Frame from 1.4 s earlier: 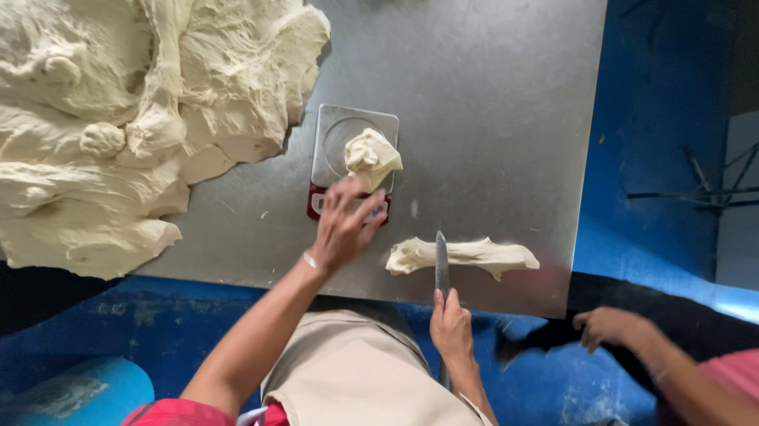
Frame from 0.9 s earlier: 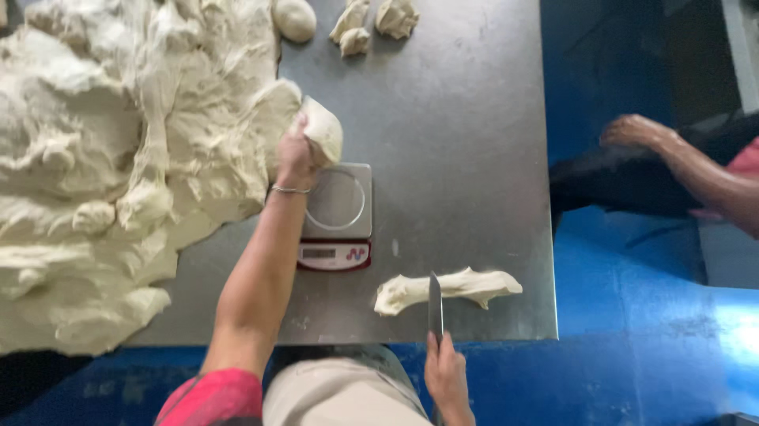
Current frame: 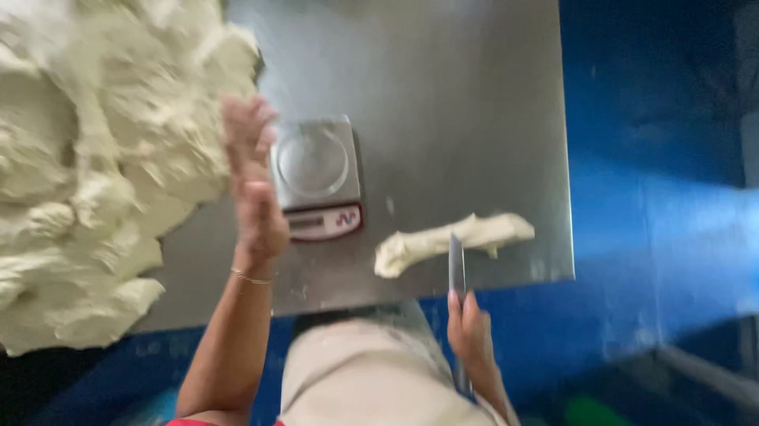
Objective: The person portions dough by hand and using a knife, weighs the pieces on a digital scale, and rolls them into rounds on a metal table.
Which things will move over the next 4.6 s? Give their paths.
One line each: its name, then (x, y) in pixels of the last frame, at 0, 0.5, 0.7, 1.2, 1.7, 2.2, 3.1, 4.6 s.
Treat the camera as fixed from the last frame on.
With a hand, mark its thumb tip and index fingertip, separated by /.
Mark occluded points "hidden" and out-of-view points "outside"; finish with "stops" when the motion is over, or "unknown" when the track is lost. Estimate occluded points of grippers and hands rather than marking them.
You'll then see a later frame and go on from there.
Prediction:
kitchen knife: (457, 275) (460, 252) (450, 216) (475, 280) (514, 285) (396, 256) (429, 259) (405, 271)
strip of dough: (455, 240) (480, 239) (486, 228) (493, 238) (442, 243) (407, 243) (415, 245) (407, 247)
folded piece of dough: hidden hidden (433, 238) (309, 167) stops
left hand: (280, 180)/(242, 108) (428, 281)/(436, 233) (440, 252)/(450, 235) (381, 194)/(369, 165) (422, 260)/(429, 249) (366, 267)/(367, 261) (395, 260)/(401, 238) (387, 270)/(387, 254)
right hand: (452, 297)/(455, 301) (458, 276)/(467, 273) (457, 257)/(465, 245) (470, 299)/(473, 302) (497, 301)/(497, 310) (400, 284)/(410, 273) (428, 286)/(435, 289) (408, 290)/(417, 288)

